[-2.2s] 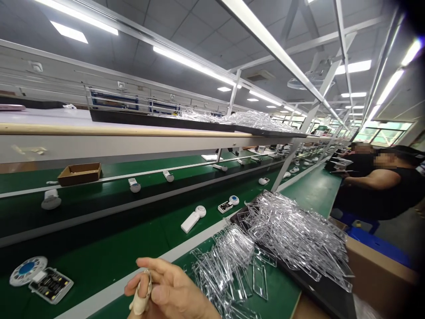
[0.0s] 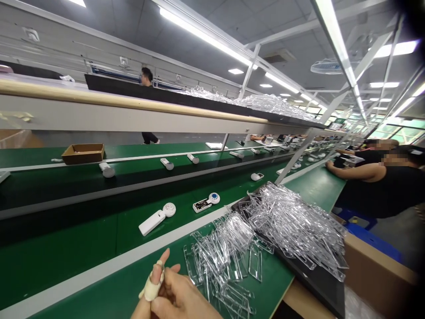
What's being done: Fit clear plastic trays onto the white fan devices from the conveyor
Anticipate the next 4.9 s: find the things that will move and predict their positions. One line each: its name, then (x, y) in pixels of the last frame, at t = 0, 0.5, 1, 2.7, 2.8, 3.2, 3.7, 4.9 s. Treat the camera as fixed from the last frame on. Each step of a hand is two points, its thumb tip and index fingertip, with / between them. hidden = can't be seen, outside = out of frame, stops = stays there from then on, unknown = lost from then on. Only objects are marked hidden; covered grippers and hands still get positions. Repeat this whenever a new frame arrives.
white handheld fan: (157, 219) (157, 219) (157, 219) hidden hidden (133, 271) (112, 287) (17, 250)
clear plastic tray: hidden hidden hidden hidden hidden (153, 279) (141, 280) (34, 260)
left hand: (152, 254)/(164, 254) (157, 267)/(150, 256) (152, 265)/(139, 248) unknown

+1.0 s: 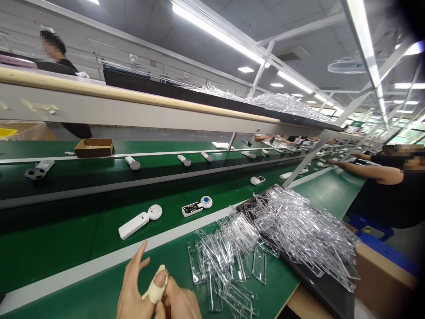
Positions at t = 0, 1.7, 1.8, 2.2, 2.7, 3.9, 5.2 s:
white handheld fan: (140, 222) hidden hidden (147, 260) (137, 264) (39, 234) outside
white handheld fan: (197, 206) (197, 206) (197, 206) (197, 206) (197, 206) (197, 206) (135, 245)
clear plastic tray: hidden hidden hidden (160, 271) (149, 271) (49, 245) hidden

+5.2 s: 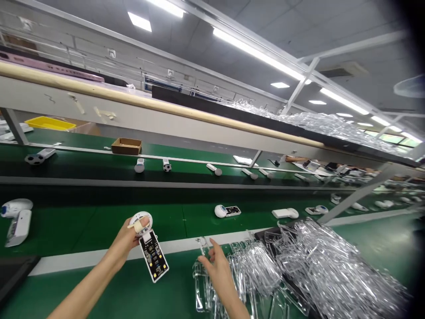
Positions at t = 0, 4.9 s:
white handheld fan: (149, 246) (34, 201)
white handheld fan: (227, 211) (152, 248)
clear plastic tray: (204, 251) (35, 213)
left hand: (148, 214)/(145, 216) (146, 238)/(142, 225)

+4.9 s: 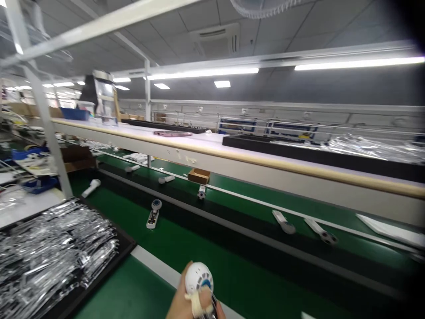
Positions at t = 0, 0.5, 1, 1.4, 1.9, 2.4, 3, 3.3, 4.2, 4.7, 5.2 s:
white handheld fan: (202, 291) (191, 266) (184, 251) (188, 229) (188, 229) (188, 229) (188, 229) (188, 229) (188, 229) hidden hidden
white handheld fan: hidden hidden (282, 304) (282, 304) (275, 298) (268, 296) (244, 300) (238, 309) (220, 241) stops
clear plastic tray: hidden hidden hidden hidden hidden outside outside outside (222, 249) stops
left hand: (198, 277)/(197, 260) (174, 243)/(178, 239) (190, 250)/(190, 251) (198, 241)/(195, 229) outside/(294, 300) (260, 265)/(260, 261) (236, 274)/(240, 267) outside/(249, 309) (239, 254)/(228, 234) outside (304, 287)/(282, 267)

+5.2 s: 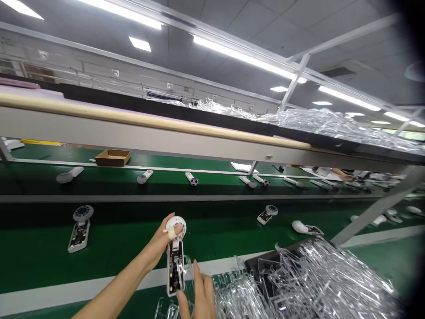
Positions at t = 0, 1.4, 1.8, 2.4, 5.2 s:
white handheld fan: (175, 255) (148, 277) (101, 223) (83, 226) (83, 226)
white handheld fan: (267, 214) (267, 214) (267, 214) (267, 214) (170, 281)
clear plastic tray: (185, 276) (161, 296) (108, 230) (90, 232) hidden
left hand: (180, 222)/(174, 215) (156, 258)/(155, 256) (119, 233)/(106, 224) outside (174, 256)/(172, 248)
right hand: (187, 284)/(194, 259) (183, 285)/(171, 291) outside outside unknown

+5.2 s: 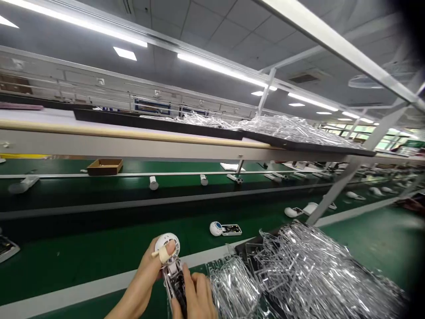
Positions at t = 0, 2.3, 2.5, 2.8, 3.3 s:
white handheld fan: (171, 268) (82, 234) stops
white handheld fan: (225, 229) (184, 230) (170, 235) (102, 273) outside
left hand: (174, 238)/(171, 237) (183, 228)/(176, 219) (173, 222)/(162, 213) (107, 246)/(98, 244) (28, 297)/(37, 295)

